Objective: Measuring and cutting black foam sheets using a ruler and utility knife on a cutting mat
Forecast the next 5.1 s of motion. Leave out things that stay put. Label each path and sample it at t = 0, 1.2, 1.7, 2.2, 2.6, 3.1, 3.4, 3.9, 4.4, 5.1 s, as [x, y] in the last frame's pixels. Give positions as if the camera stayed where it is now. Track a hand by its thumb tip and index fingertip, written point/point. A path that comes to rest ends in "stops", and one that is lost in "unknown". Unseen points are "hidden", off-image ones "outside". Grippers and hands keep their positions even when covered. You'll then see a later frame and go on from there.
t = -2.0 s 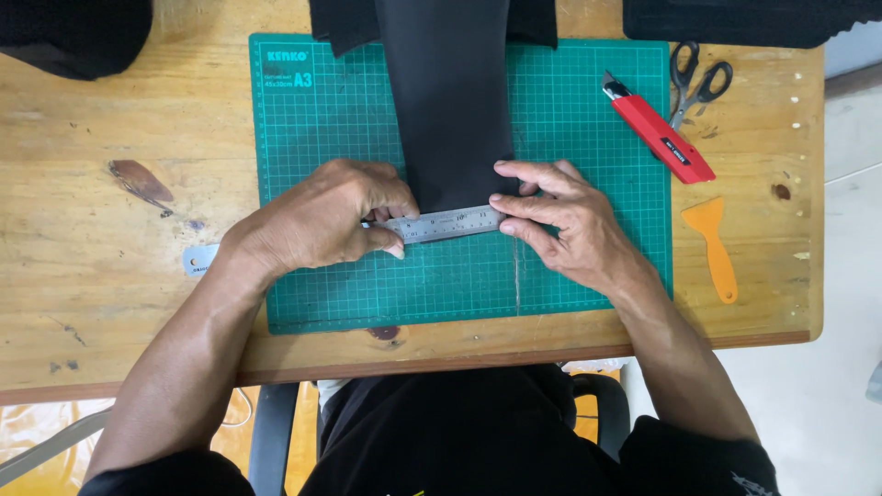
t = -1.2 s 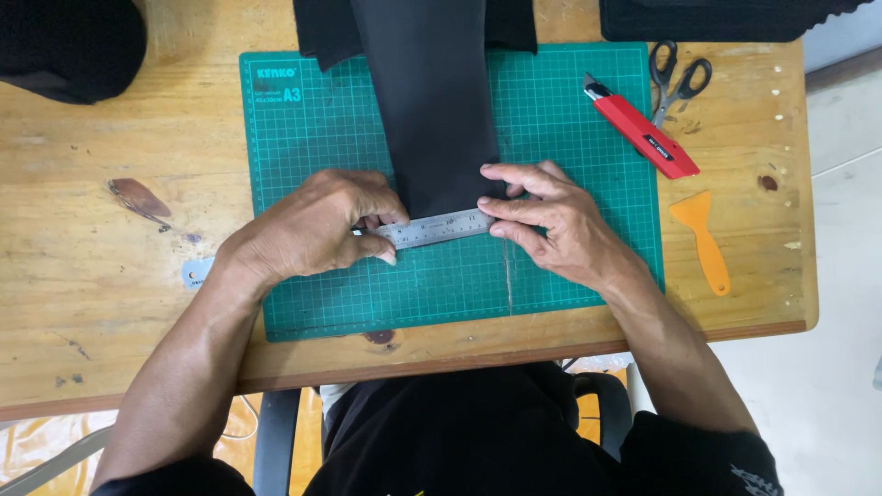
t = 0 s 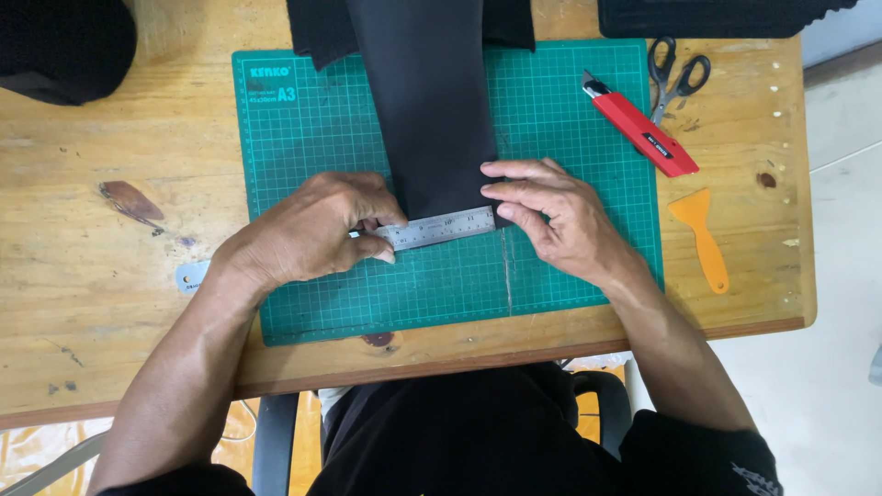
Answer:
right hand: [499, 206]/[479, 193] [491, 222]/[481, 208] [493, 212]/[483, 206] stops

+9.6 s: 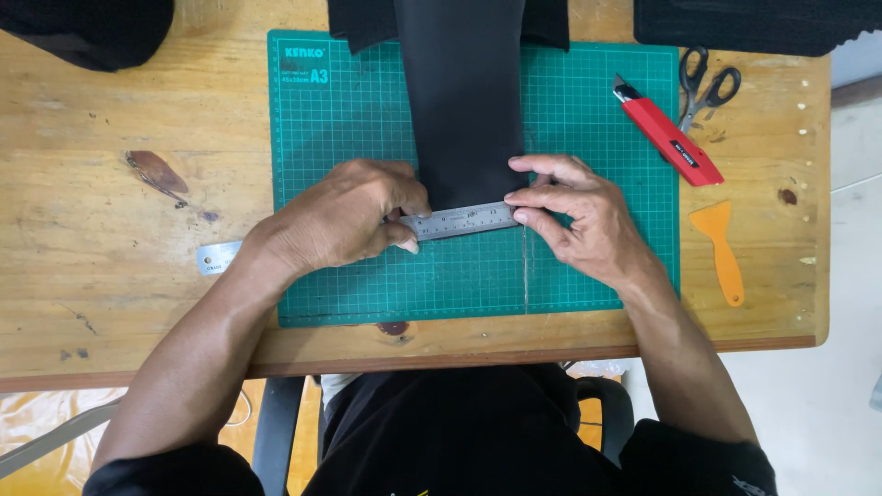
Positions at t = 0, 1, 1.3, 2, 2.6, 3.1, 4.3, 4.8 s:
steel ruler: [420, 226] [424, 227] [426, 226] [363, 236] stops
red utility knife: [667, 134] [667, 134] [667, 134] [667, 134] [645, 153] [558, 275] [541, 270] [553, 276]
left hand: [410, 237]/[424, 220] [410, 238]/[425, 225] [412, 239]/[425, 226] [480, 221]/[474, 229] [478, 209]/[505, 218] [485, 209]/[503, 224] stops
right hand: [515, 206]/[504, 200] [511, 205]/[508, 203] [511, 207]/[507, 204] [515, 206]/[510, 195] [649, 168]/[655, 109] [547, 271]/[544, 225] [537, 270]/[531, 220] [543, 278]/[539, 231]

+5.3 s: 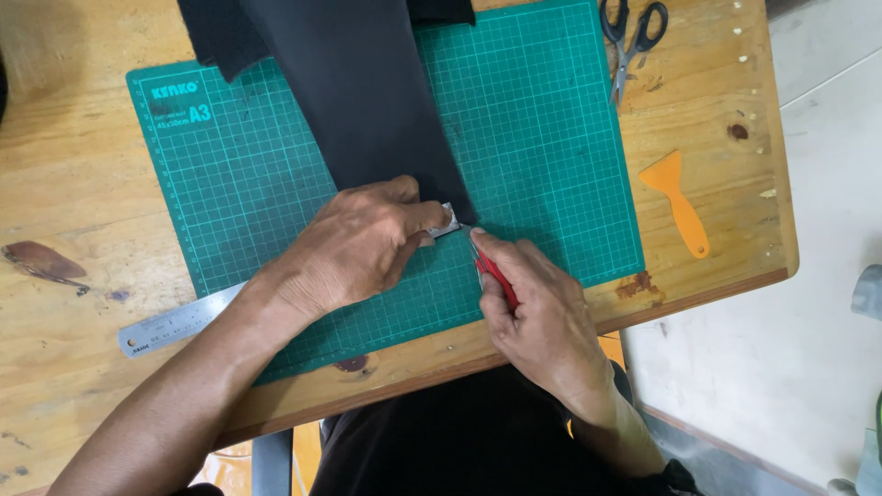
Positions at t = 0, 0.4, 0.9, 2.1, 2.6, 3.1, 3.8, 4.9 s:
steel ruler: [291, 278] [290, 279] [290, 278] [291, 278] [287, 281] [286, 280] [273, 284] [263, 275]
black foam strip: [361, 107] [361, 107] [361, 107] [361, 107] [361, 107] [360, 108] [413, 127] [442, 288]
red utility knife: [499, 281] [495, 281] [495, 281] [588, 207] [629, 181] stops
left hand: [418, 230]/[449, 226] [421, 231]/[448, 229] [419, 230]/[450, 226] [423, 235]/[425, 244] [420, 235]/[428, 241] [420, 236]/[430, 238] [399, 243]/[401, 209] [381, 203]/[381, 176]
right hand: [488, 278]/[475, 231] [487, 279]/[473, 230] [489, 279]/[472, 228] [590, 215]/[579, 171] [477, 227]/[470, 217] [466, 213]/[468, 219] [516, 235]/[494, 246] [452, 184]/[443, 158]

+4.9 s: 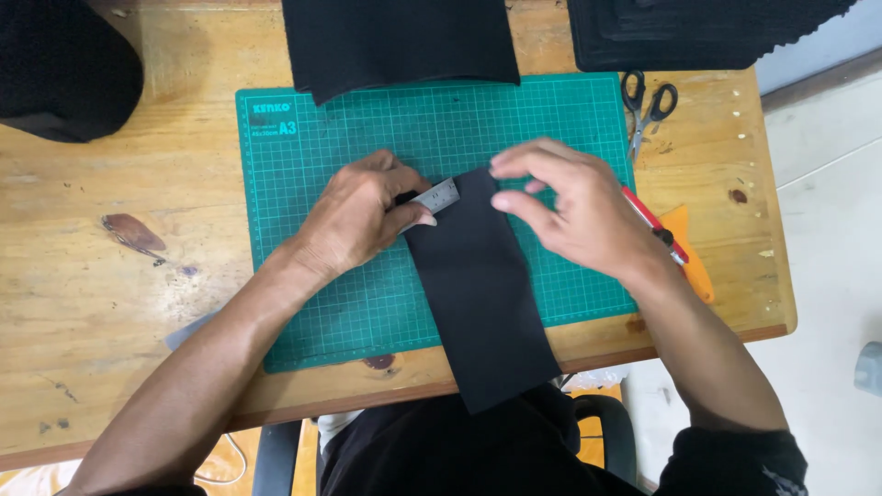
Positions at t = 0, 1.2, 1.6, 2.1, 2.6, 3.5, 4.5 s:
steel ruler: [320, 265] [299, 206] [294, 199] [301, 193] [305, 192] [305, 180] [302, 187]
black foam strip: [478, 289] [469, 269] [456, 257] stops
left hand: [429, 216]/[432, 193] [376, 175]/[394, 176] [372, 170]/[387, 167] [370, 158]/[388, 158] [375, 154]/[395, 158] [364, 154]/[373, 145] [363, 162]/[380, 156]
right hand: [497, 201]/[492, 179] [458, 184]/[455, 143] [455, 179]/[441, 150] [450, 178]/[444, 148] [451, 175]/[442, 150] [452, 178]/[457, 145] [449, 178]/[452, 143]

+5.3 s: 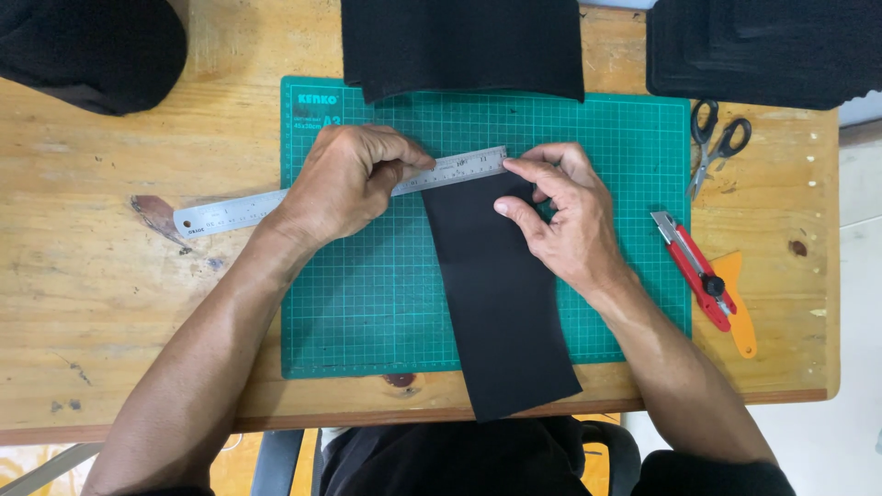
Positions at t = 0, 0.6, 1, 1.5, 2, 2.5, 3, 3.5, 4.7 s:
left hand: [404, 167]/[428, 169] [403, 168]/[430, 170] [404, 169]/[429, 169] [405, 167]/[430, 169] [400, 168]/[429, 171] [399, 166]/[434, 177] [403, 174]/[440, 186] stops

